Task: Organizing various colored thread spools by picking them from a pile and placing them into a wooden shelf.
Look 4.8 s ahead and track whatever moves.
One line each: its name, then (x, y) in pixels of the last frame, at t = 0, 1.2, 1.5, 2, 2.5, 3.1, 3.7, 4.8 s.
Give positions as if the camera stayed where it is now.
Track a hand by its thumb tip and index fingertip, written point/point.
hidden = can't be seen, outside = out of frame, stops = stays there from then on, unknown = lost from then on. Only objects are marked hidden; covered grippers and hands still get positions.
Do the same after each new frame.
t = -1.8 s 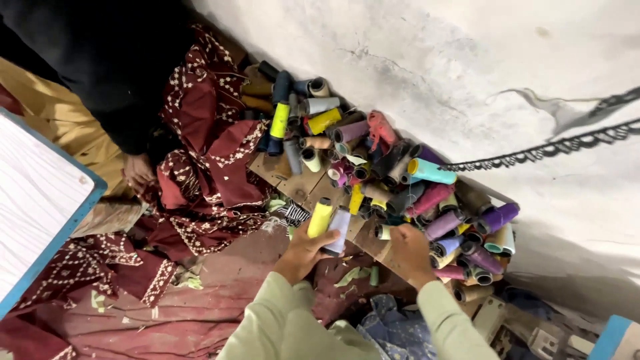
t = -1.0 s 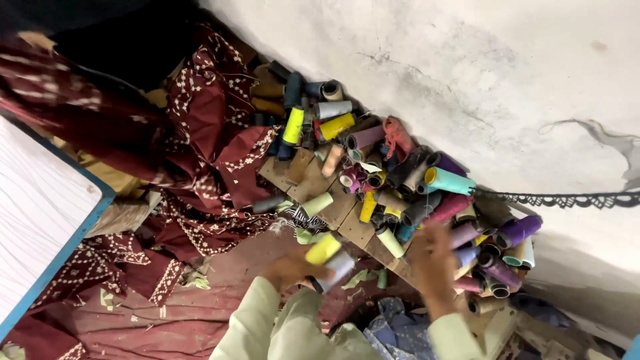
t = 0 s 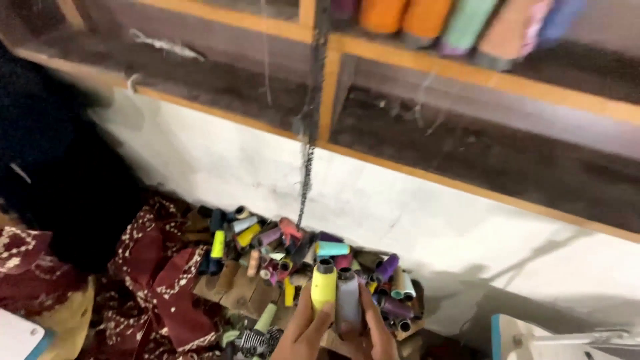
light yellow thread spool: (323, 286) (625, 12) (619, 6) outside outside hidden hidden hidden
lavender-grey thread spool: (348, 300) outside outside (615, 2) outside hidden hidden hidden
pale green thread spool: (265, 318) (265, 318) (265, 318) (265, 318) (265, 318) (265, 318) (266, 314) (287, 341)
pale green thread spool: (314, 318) (314, 318) (314, 318) (314, 318) (314, 318) (314, 318) (314, 322) (298, 328)
left hand: (331, 297)/(327, 277) (590, 76)/(565, 50) (586, 73)/(552, 69) (555, 48)/(561, 51) (577, 61)/(575, 72) outside/(378, 352) (261, 330)/(256, 319) (297, 340)/(293, 323)
right hand: (342, 320)/(357, 283) (637, 83)/outside (613, 74)/outside (593, 56)/(601, 43) (598, 44)/(600, 38) outside/(366, 343) (315, 333)/(320, 315) (290, 338)/(296, 323)

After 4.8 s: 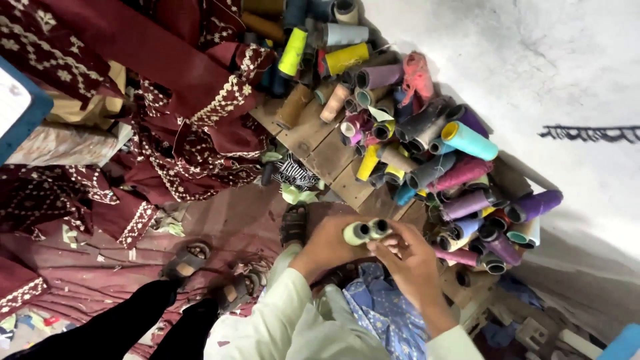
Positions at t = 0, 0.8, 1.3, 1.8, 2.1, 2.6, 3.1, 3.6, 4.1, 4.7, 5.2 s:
pale green thread spool: (355, 233) (344, 340) (392, 307) (354, 270) (353, 317) (301, 247) (295, 283) outside hidden hidden hidden
pale green thread spool: (379, 230) (367, 311) (405, 285) (371, 253) (378, 305) (326, 236) (326, 264) outside hidden hidden hidden
left hand: (379, 254)/(379, 227) (381, 333)/(364, 319) (410, 320)/(395, 289) (385, 285)/(364, 250) (381, 326)/(378, 286) (343, 252)/(330, 229) (339, 290)/(325, 254) outside unknown
right hand: (370, 246)/(379, 222) (399, 290)/(395, 292) (414, 250)/(421, 256) (397, 239)/(384, 209) (407, 267)/(387, 214) (372, 233)/(400, 264) (442, 240)/(448, 192) outside unknown

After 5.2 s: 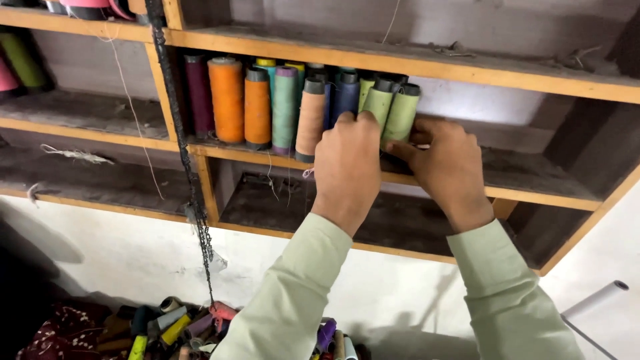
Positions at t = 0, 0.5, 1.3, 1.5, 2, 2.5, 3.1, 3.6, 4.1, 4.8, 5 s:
left hand: (356, 153)/(363, 138) (357, 155)/(369, 149) outside outside outside outside outside outside outside outside outside
right hand: (382, 144)/(399, 129) (387, 144)/(407, 138) outside outside outside outside outside outside outside outside outside

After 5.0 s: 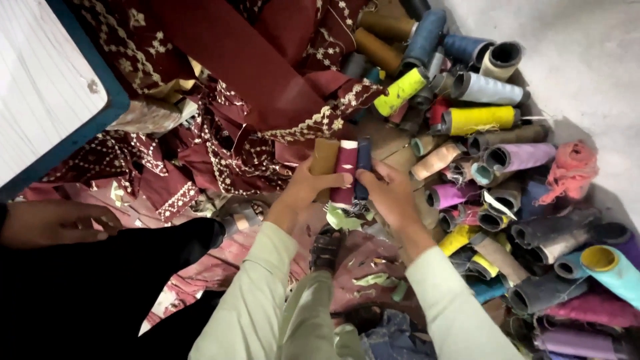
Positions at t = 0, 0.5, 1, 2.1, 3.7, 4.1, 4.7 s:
brown thread spool: (324, 163) (350, 205) (337, 231) (346, 245) outside outside hidden
magenta spool with white ends: (345, 172) (376, 219) (362, 250) hidden hidden hidden hidden
navy blue thread spool: (364, 166) (389, 217) hidden hidden hidden hidden hidden
dusty pink thread spool: hidden (437, 208) (437, 208) (409, 180) hidden hidden hidden
left hand: (359, 180)/(345, 160) (387, 237)/(371, 203) (372, 266)/(358, 233) (377, 267)/(354, 235) outside unknown
right hand: (350, 169)/(362, 163) (409, 228)/(388, 182) (411, 223)/(416, 236) (398, 165)/(399, 166) outside unknown

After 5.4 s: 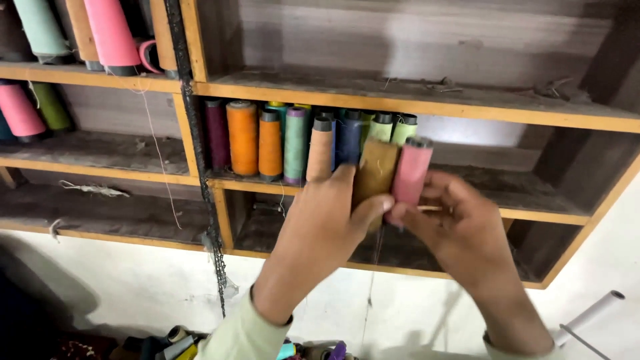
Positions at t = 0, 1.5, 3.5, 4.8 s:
brown thread spool: (375, 178) (364, 147) hidden hidden
dusty pink thread spool: (410, 175) (391, 152) hidden hidden
left hand: (386, 200)/(355, 197) (362, 184)/(354, 192) outside outside
right hand: (393, 211)/(405, 181) (382, 183)/(393, 169) unknown

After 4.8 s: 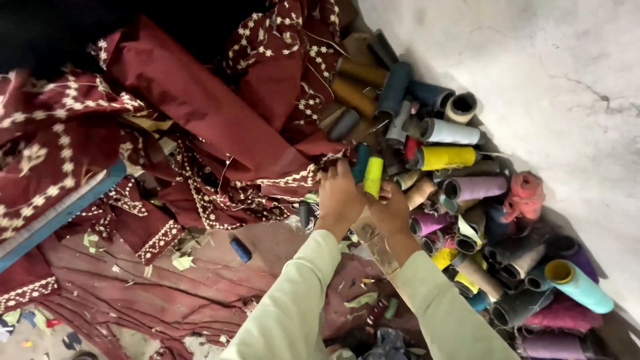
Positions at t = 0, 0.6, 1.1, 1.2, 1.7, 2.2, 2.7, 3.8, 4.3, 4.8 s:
neon yellow thread spool: (373, 177) (395, 191) (409, 198) (415, 200) (418, 217) (409, 210) (402, 223) (309, 261) outside hidden
dark teal thread spool: (360, 164) (379, 183) (393, 191) (399, 192) (406, 205) (399, 195) (393, 208) (297, 228) outside hidden
mauve thread spool: (477, 187) (477, 187) (477, 187) (477, 187) (477, 187) (453, 182) (482, 211) (419, 301) hidden hidden
left hand: (362, 188)/(344, 168) (404, 198)/(372, 186) (425, 209)/(390, 193) (432, 211)/(395, 193) (432, 230)/(405, 204) (418, 227)/(391, 195) (421, 233)/(391, 205) (330, 265)/(317, 237) unknown
right hand: (364, 191)/(376, 183) (391, 209)/(399, 190) (403, 220)/(420, 206) (408, 220)/(426, 207) (416, 245)/(428, 224) (454, 200)/(469, 174) (471, 222)/(505, 208) (402, 216)/(385, 214) unknown

